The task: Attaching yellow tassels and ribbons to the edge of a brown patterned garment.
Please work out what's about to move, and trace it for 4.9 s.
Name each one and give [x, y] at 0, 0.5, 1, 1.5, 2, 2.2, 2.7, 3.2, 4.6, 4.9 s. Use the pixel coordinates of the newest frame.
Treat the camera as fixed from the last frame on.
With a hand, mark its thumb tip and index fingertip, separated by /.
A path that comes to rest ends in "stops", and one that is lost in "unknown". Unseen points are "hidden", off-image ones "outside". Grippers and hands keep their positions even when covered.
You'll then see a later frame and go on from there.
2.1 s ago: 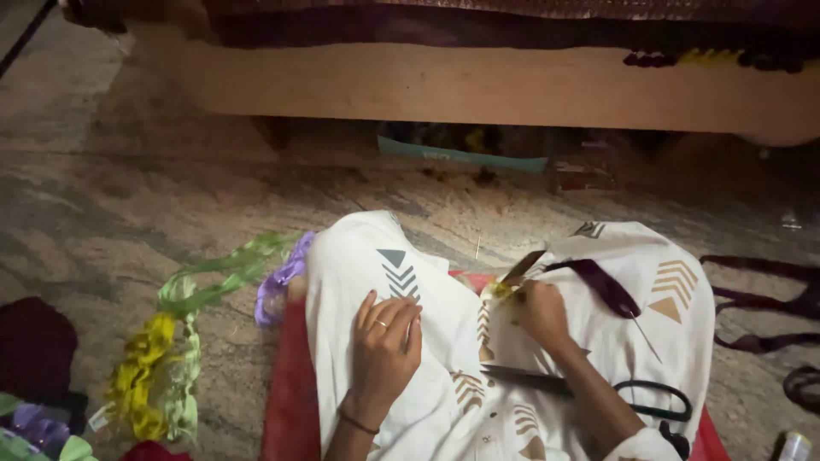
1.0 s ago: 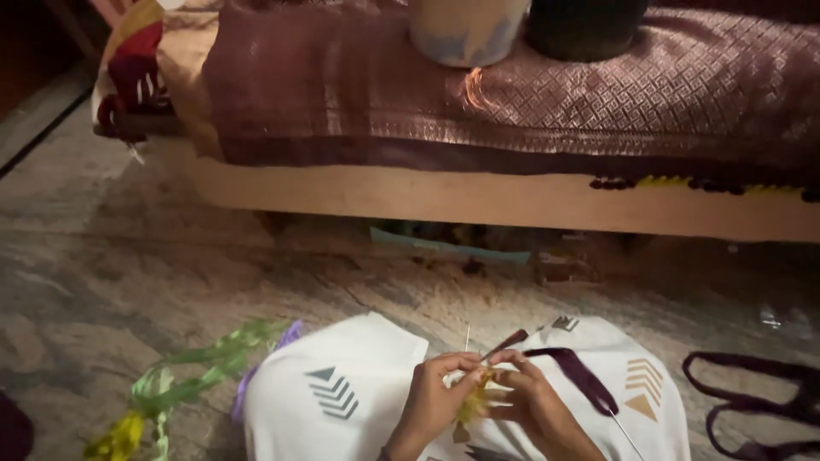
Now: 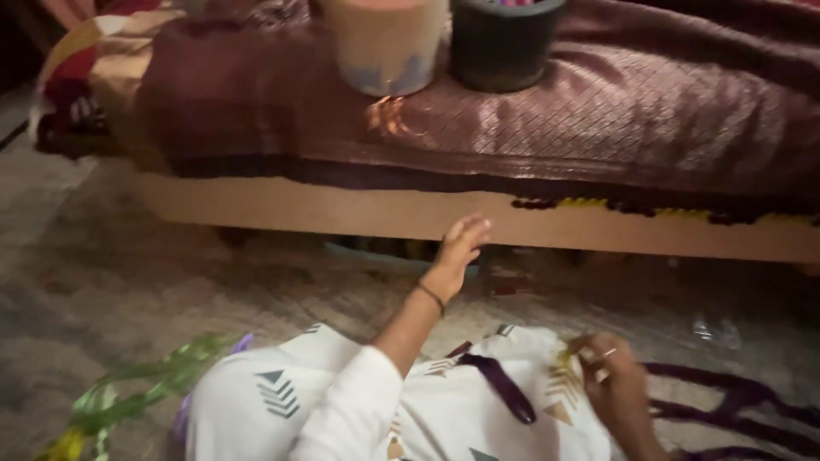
brown patterned garment: [461, 125] [489, 118] [502, 110] [501, 121] [499, 123] [502, 121] [493, 115] [503, 113] [469, 125] [469, 125]
left hand: [487, 225]/[486, 217] [519, 202]/[521, 205] [523, 192]/[534, 195] [553, 216]/[552, 206] [548, 214]/[551, 214] [534, 193]/[543, 192] [564, 202]/[566, 206] [542, 181]/[570, 181] [418, 322]/[405, 322] [394, 306]/[394, 299]
right hand: [577, 358]/[576, 345] [557, 295]/[554, 280] [544, 234]/[541, 228] [641, 198]/[635, 199] [646, 205]/[641, 201] [648, 205]/[643, 202] [650, 199]/[647, 197] [664, 202]/[661, 196] [581, 403]/[573, 386] [514, 330]/[511, 311]

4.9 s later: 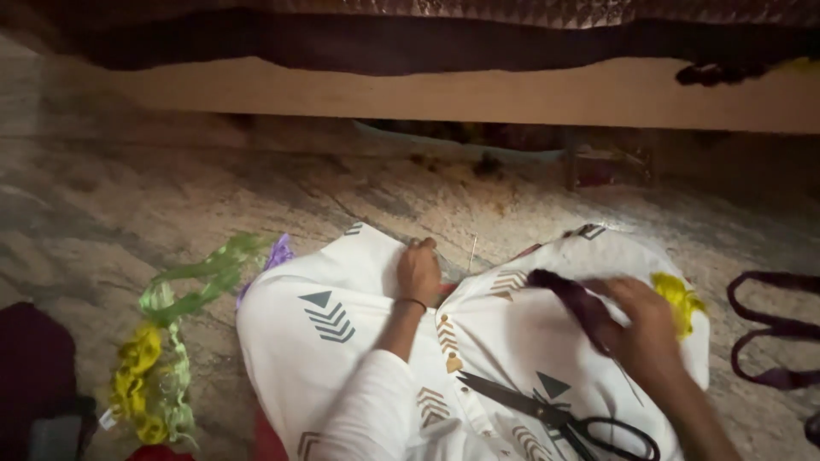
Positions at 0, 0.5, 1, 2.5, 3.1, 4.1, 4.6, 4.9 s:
yellow thread tassel with needle: [676, 301] [676, 301] [676, 301] [676, 301] [649, 314] [641, 369] [445, 350] [413, 339]
brown comb: [528, 251] [528, 251] [528, 251] [528, 251] [528, 251] [528, 251] [528, 251] [479, 272]
left hand: [430, 253]/[430, 244] [445, 266]/[443, 267] [460, 238]/[454, 242] [495, 238]/[503, 239] [597, 385]/[607, 380] [596, 374]/[610, 348] [442, 331]/[451, 331] [397, 323]/[406, 322]
right hand: [587, 305]/[585, 282] [471, 256]/[475, 257] [466, 254]/[459, 245] [618, 221]/[616, 201] [649, 378]/[628, 363] [641, 367]/[638, 352] [561, 253]/[552, 248] [481, 284]/[483, 281]

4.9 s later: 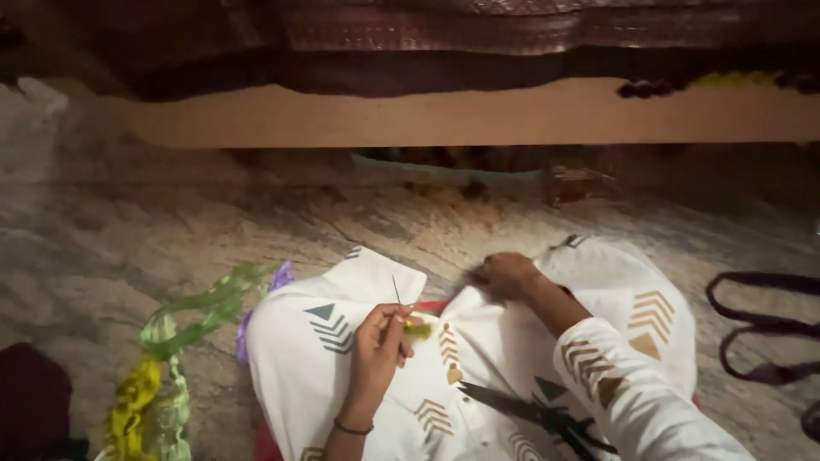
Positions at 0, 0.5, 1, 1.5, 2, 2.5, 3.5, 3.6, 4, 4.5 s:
yellow thread tassel with needle: [415, 329] [460, 271] [668, 263] [678, 279] [697, 322] [671, 317] [595, 229] [598, 236] [617, 204] [604, 160]
brown comb: [478, 274] [549, 237] outside outside [728, 329] [684, 336] [653, 338] [666, 334] [709, 301] [709, 301]
brown patterned garment: [525, 36] [525, 36] [525, 36] [525, 36] [525, 36] [525, 36] [525, 36] [525, 36] [525, 36] outside
left hand: [400, 317]/[409, 317] [451, 264]/[460, 261] [665, 243]/[672, 244] [672, 283]/[678, 287] [682, 320]/[688, 324] [640, 310]/[648, 318] [593, 209]/[598, 216] [597, 209]/[600, 212] [614, 186]/[610, 181] [585, 99]/[587, 92]
right hand: [480, 284]/[483, 282] [565, 244]/[562, 239] outside/[811, 308] [816, 330]/[796, 329] [728, 349]/[720, 350] [689, 356]/[689, 352] [632, 322]/[654, 345] [636, 286]/[661, 310] [637, 172]/[632, 168] [630, 127]/[622, 116]

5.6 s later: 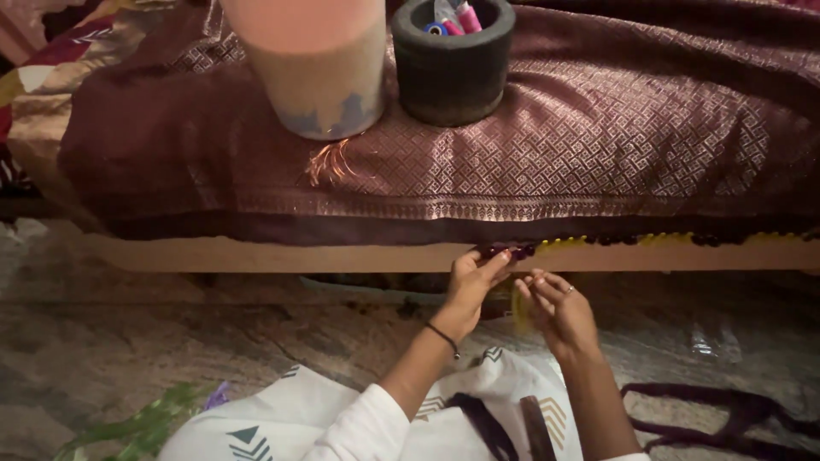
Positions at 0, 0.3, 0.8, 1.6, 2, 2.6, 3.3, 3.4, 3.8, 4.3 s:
yellow thread tassel with needle: [521, 305] [520, 301] [476, 297] [486, 298] [483, 298] [480, 292] [469, 287] [473, 287] [483, 269] [482, 277]
left hand: [506, 255]/[510, 250] [497, 261]/[492, 258] [469, 253]/[469, 259] [462, 253]/[447, 260] [462, 255]/[460, 264] [462, 254]/[462, 257] [463, 251]/[462, 251] [464, 253]/[467, 255] [486, 273]/[467, 256] [481, 251]/[487, 248]
right hand: [540, 280]/[537, 273] [531, 284]/[528, 274] [487, 276]/[483, 270] [482, 274]/[480, 270] [481, 277]/[479, 270] [477, 266]/[476, 261] [486, 275]/[501, 267] [491, 265]/[501, 254] [503, 258]/[505, 247] [500, 223]/[497, 218]

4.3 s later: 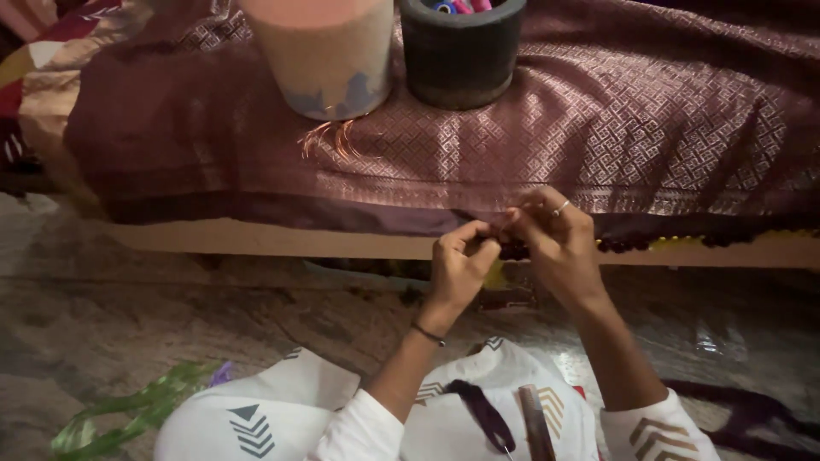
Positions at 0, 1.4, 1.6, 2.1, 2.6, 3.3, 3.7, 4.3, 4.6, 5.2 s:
yellow thread tassel with needle: [495, 268] [490, 275] [494, 271] [512, 220] [495, 282] [490, 264] [495, 252] [497, 252] [495, 262] [495, 259]
brown comb: [536, 423] [536, 423] [536, 423] [536, 423] [536, 423] [536, 423] [536, 423] [536, 423] [536, 423] [556, 314]
brown patterned garment: [459, 151] [463, 159] [465, 160] [462, 161] [475, 163] [469, 149] [465, 149] [461, 149] [460, 148] [465, 154]
left hand: [494, 241]/[500, 239] [490, 247]/[503, 244] [486, 243]/[500, 246] [497, 251]/[506, 242] [496, 257]/[480, 261] [482, 256]/[475, 259] [494, 253]/[501, 258] [487, 251]/[496, 250] [497, 241]/[505, 248] [491, 235]/[501, 241]
right hand: [515, 213]/[512, 208] [521, 203]/[520, 204] [528, 204]/[523, 200] [566, 153]/[556, 149] [487, 342]/[479, 338] [485, 241]/[486, 259] [497, 268]/[489, 261] [497, 261]/[490, 259] [510, 296]/[512, 275] [577, 338]/[574, 313]

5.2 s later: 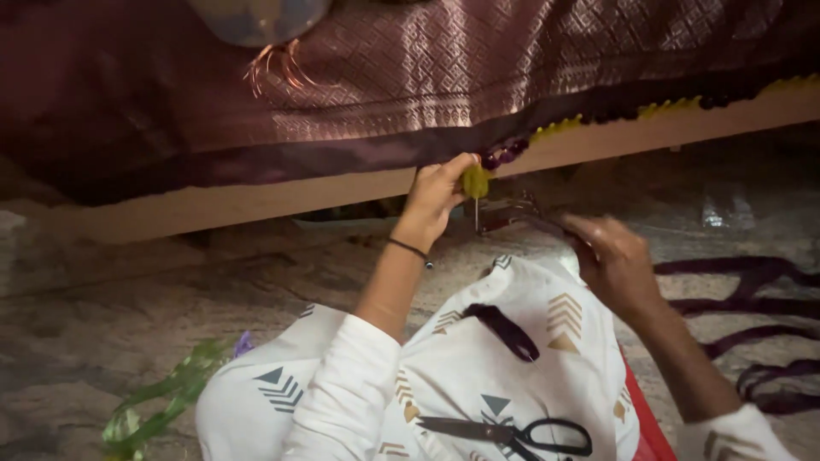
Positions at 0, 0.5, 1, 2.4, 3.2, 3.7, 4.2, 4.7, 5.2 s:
yellow thread tassel with needle: [475, 182] [475, 186] [473, 187] [476, 187] [485, 199] [460, 181] hidden hidden hidden
brown comb: [545, 223] [495, 183] [530, 191] [494, 339] stops
brown patterned garment: [423, 70] [416, 67] [416, 64] [414, 66] [427, 67] [412, 64] [404, 66] [417, 68] [401, 55]
left hand: [468, 157]/[479, 162] [466, 159]/[473, 166] [464, 161]/[473, 167] [476, 186]/[486, 186] [480, 176]/[490, 176] [460, 174]/[459, 179] [440, 198]/[448, 181] [452, 186]/[457, 182] [444, 180]/[449, 188]
right hand: [571, 246]/[565, 221] [533, 208]/[508, 180] [554, 215]/[540, 193] [551, 299]/[549, 280] [492, 184]/[479, 187] [504, 180]/[499, 159] [317, 45]/[319, 44] [352, 43]/[348, 36] [387, 99]/[387, 96]

